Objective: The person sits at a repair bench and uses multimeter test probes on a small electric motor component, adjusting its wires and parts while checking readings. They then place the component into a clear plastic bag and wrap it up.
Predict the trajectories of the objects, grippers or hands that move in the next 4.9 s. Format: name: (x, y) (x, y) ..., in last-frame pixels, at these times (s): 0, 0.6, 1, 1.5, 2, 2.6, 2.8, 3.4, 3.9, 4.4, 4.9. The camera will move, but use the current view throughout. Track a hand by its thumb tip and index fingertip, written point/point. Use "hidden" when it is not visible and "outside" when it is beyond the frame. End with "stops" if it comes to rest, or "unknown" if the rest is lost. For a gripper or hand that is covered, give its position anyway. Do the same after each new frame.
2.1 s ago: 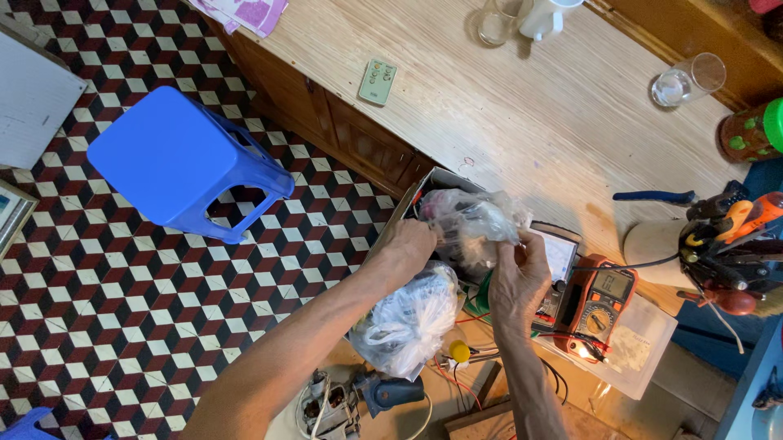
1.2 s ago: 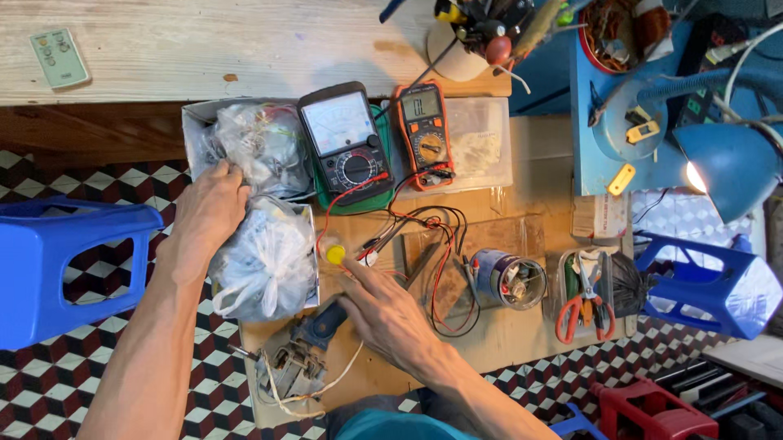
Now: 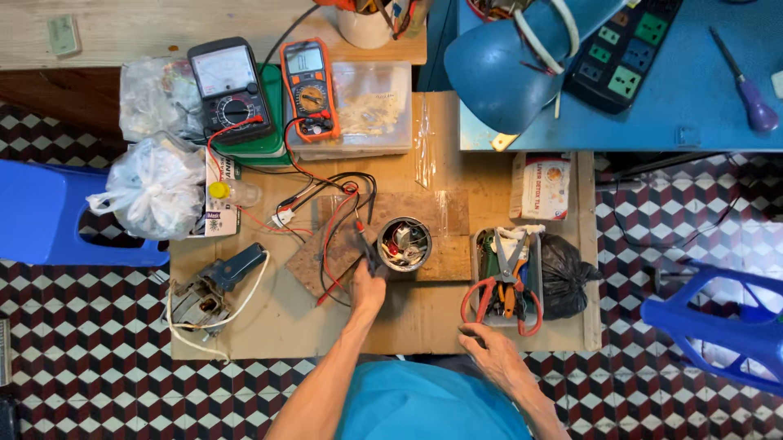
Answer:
black multimeter test probe: (371, 254) (426, 288) (424, 262) (464, 225) (451, 259) (453, 224) (449, 225) (447, 224) (442, 225) (438, 231) (437, 231)
red multimeter test probe: (366, 246) (437, 274) (436, 254) (477, 227) (468, 258) (469, 221) (464, 222) (462, 220) (461, 219) (453, 225) (452, 225)
tiny component with thin wire leads: hidden hidden hidden hidden (343, 225) (428, 191) (430, 191) (416, 183) (416, 188) (415, 198) (414, 199)
left hand: (382, 267)/(375, 264) (426, 308)/(419, 298) (384, 313)/(379, 297) (332, 238)/(320, 237) (345, 227)/(341, 228) (419, 194)/(424, 188) (418, 193)/(423, 191) (404, 186)/(409, 186) (404, 192)/(411, 193) (402, 201)/(412, 198) (400, 201)/(410, 200)
right hand: (462, 338)/(464, 331) (437, 281)/(423, 280) (432, 259)/(423, 255) (472, 233)/(459, 221) (460, 269)/(452, 253) (459, 225)/(448, 231) (455, 227)/(445, 235) (452, 226)/(441, 230) (446, 223)/(443, 228) (441, 230)/(437, 233) (438, 230)/(436, 234)

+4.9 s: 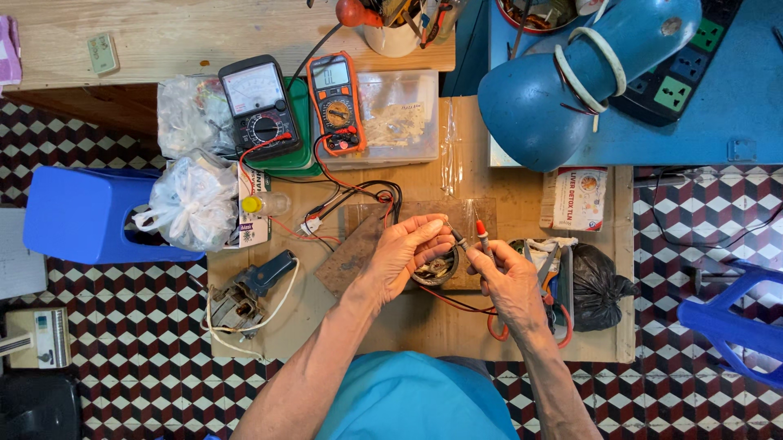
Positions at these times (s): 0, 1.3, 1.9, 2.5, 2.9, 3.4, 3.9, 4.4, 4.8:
black multimeter test probe: (471, 255) (470, 254) (488, 248) (501, 240) (494, 230) (492, 228) (485, 229) (452, 222) (408, 198)
red multimeter test probe: (487, 249) (485, 249) (504, 244) (516, 230) (513, 225) (508, 223) (501, 224) (570, 249) (626, 268)
tiny component with thin wire leads: (447, 220) (443, 219) (452, 218) (482, 196) (477, 192) (477, 194) (467, 195) (427, 195) (366, 177)
left hand: (433, 223)/(442, 220) (427, 227)/(436, 218) (439, 221)/(448, 209) (472, 192)/(476, 186) (470, 192)/(471, 185) (471, 195)/(474, 190) (459, 193)/(462, 200) (419, 192)/(421, 195) (358, 175)/(359, 177)
right hand: (473, 253)/(469, 256) (472, 252)/(469, 259) (493, 244)/(484, 247) (504, 231)/(494, 233) (499, 228)/(490, 231) (496, 224)/(488, 229) (488, 228)/(481, 229) (497, 244)/(483, 216) (659, 244)/(635, 237)

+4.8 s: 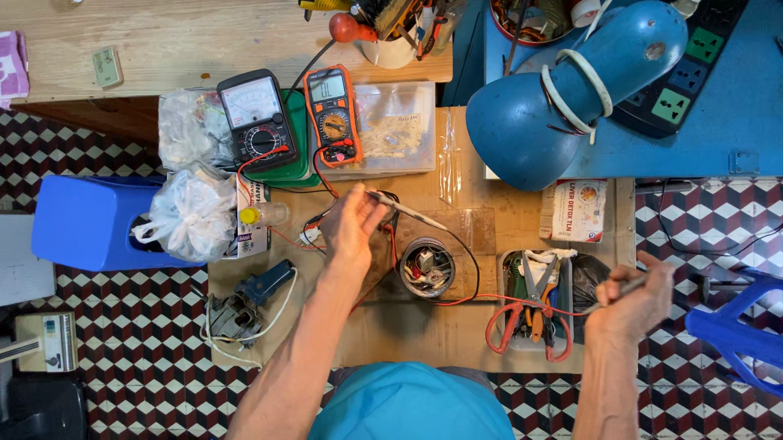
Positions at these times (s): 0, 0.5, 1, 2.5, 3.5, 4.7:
black multimeter test probe: (409, 211) (446, 251) (432, 251) (438, 254) (439, 243) (439, 241)
red multimeter test probe: (631, 286) (434, 293) (437, 297) (447, 309) (447, 299) (441, 299)
tiny component with thin wire leads: (366, 189) (403, 225) (412, 235) (419, 245) (416, 229) (411, 226)
left hand: (358, 188)/(360, 190) (396, 227)/(391, 228) (403, 233)/(408, 232) (415, 236)/(421, 241) (413, 224)/(422, 229) (408, 219)/(416, 221)
right hand: (666, 263)/(641, 254) (429, 270)/(418, 259) (421, 267)/(409, 256) (428, 273)/(412, 257) (426, 258)/(410, 247) (423, 264)/(410, 246)

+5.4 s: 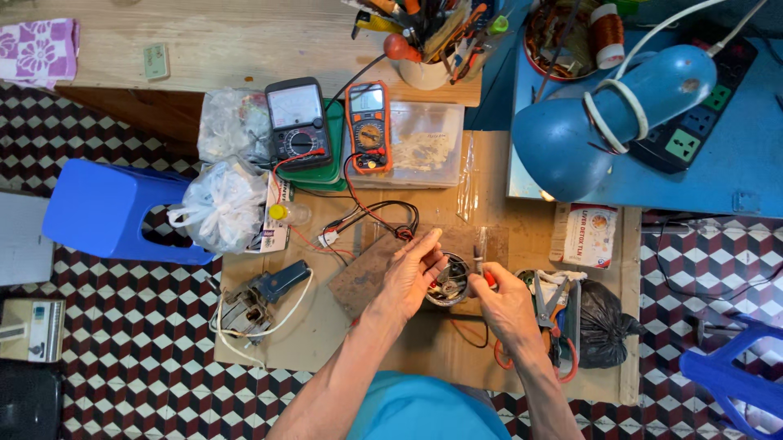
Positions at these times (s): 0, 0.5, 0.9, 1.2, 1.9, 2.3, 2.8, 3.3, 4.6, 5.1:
black multimeter test probe: (480, 269) (505, 258) (504, 259) (505, 259) (508, 258) (510, 258) (505, 285) (520, 277) (521, 286) (532, 285)
red multimeter test probe: (493, 285) (521, 270) (521, 267) (531, 262) (533, 259) (526, 266) (520, 288) (529, 285) (535, 296) (541, 299)
tiny component with thin wire leads: (439, 235) hidden hidden hidden (506, 214) (506, 222) (482, 261) (491, 257) (494, 260) (496, 250)
left hand: (432, 236)/(432, 237) (484, 203)/(489, 205) (494, 201)/(511, 201) (491, 207)/(503, 203) (491, 214)/(495, 203) (493, 224)/(499, 222) (475, 265)/(471, 259) (482, 260)/(476, 259) (482, 259)/(480, 258) (463, 250)/(469, 241)
right hand: (471, 272)/(469, 276) (512, 224)/(499, 234) (509, 223)/(505, 236) (517, 222)/(512, 237) (518, 221)/(508, 222) (508, 229)/(496, 229) (494, 256)/(491, 262) (507, 257)/(501, 256) (510, 260)/(504, 263) (524, 257)/(518, 260)

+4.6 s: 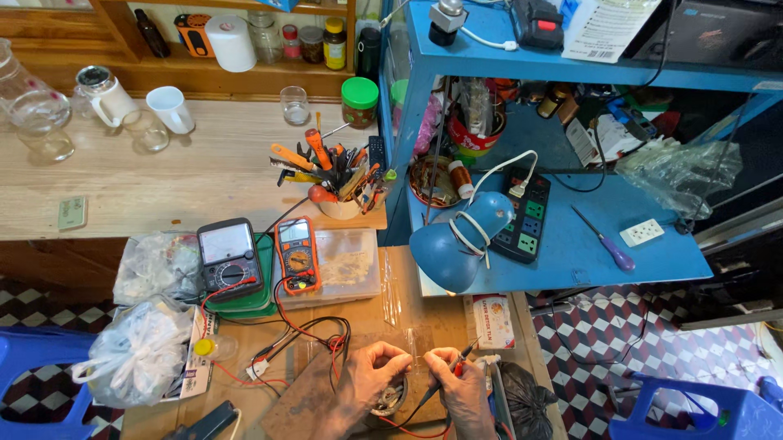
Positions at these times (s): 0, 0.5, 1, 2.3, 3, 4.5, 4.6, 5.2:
black multimeter test probe: (443, 378) (448, 372) (456, 351) (456, 338) (458, 341) (449, 347) (447, 348) (441, 355)
red multimeter test probe: (456, 385) (458, 383) (463, 362) (464, 344) (466, 348) (454, 357) (452, 359) (445, 371)
tiny component with thin wire leads: (417, 358) (416, 347) (426, 326) (434, 312) (435, 314) (430, 315) (428, 316) (424, 321)
left hand: (407, 358)/(406, 359) (389, 352)/(393, 343) (404, 327)/(407, 322) (414, 310)/(416, 305) (414, 311)/(416, 304) (411, 312)/(413, 306) stops
right hand: (430, 356)/(426, 359) (437, 349)/(434, 352) (441, 334)/(438, 334) (445, 322)/(443, 318) (445, 324)/(447, 321) (446, 326)/(444, 327) (444, 327)/(443, 329) (439, 331)/(437, 336)

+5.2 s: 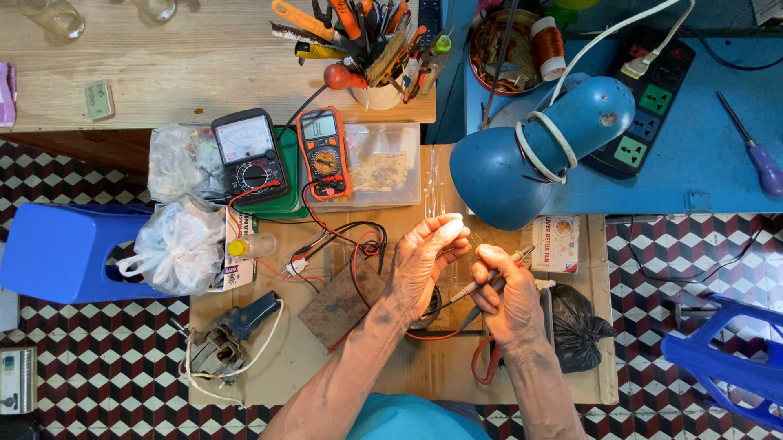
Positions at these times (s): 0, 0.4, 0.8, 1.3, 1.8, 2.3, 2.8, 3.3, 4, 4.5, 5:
black multimeter test probe: (489, 277) (489, 279) (488, 279) (487, 281) (487, 283) (483, 291) (475, 306) (470, 311) (426, 331) (423, 337) (407, 335)
red multimeter test probe: (492, 296) (491, 298) (491, 298) (490, 300) (492, 299) (485, 306) (475, 323) (478, 327) (450, 339) (450, 339) (491, 352)
tiny component with thin wire leads: (472, 237) (471, 239) (471, 239) (470, 241) (468, 246) (460, 259) (449, 267) (441, 275) (422, 276) (428, 280) (418, 277)
left hand: (452, 228)/(456, 220) (451, 229)/(455, 223) (451, 229)/(456, 223) (451, 231)/(457, 224) (451, 247)/(454, 230) (445, 260)/(451, 249) (436, 266)/(447, 259) (424, 271)/(430, 268) (409, 268)/(412, 264) (424, 282)/(415, 263) (414, 282)/(407, 267)
right hand: (490, 250)/(487, 255) (489, 252)/(487, 259) (489, 253)/(488, 263) (486, 256)/(483, 262) (483, 259)/(479, 258) (469, 271)/(464, 268) (461, 286)/(456, 282) (459, 293)/(458, 283) (419, 316)/(408, 323) (419, 315)/(417, 337) (477, 309)/(465, 312)

